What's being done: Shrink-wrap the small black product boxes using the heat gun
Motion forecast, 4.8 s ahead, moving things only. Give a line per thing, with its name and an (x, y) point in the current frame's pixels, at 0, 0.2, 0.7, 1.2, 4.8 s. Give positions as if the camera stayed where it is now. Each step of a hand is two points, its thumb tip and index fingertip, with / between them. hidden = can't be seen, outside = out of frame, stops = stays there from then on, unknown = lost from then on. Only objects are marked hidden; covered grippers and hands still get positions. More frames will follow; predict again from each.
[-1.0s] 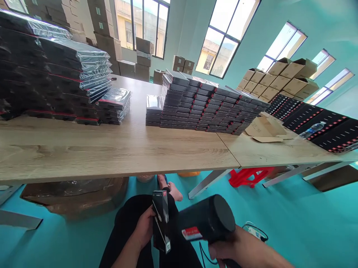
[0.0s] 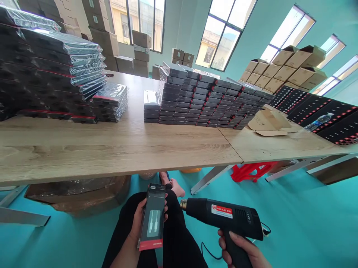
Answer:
black heat gun: (227, 217) (224, 209) (217, 203) (204, 211) hidden
small black product box: (153, 217) (157, 221) (159, 224) (159, 219) (151, 205)
left hand: (150, 197)/(165, 193) (156, 200)/(169, 198) (160, 201)/(171, 203) (156, 204)/(157, 200) (144, 203)/(149, 190)
right hand: (227, 229)/(220, 234) (224, 219)/(218, 223) (218, 211)/(211, 216) (204, 234)/(203, 244) unknown

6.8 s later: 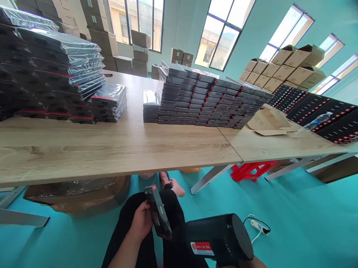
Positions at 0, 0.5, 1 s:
small black product box: (158, 212) (168, 204) (165, 211)
left hand: (153, 204)/(154, 202) (164, 209)/(166, 201) (170, 213)/(172, 204)

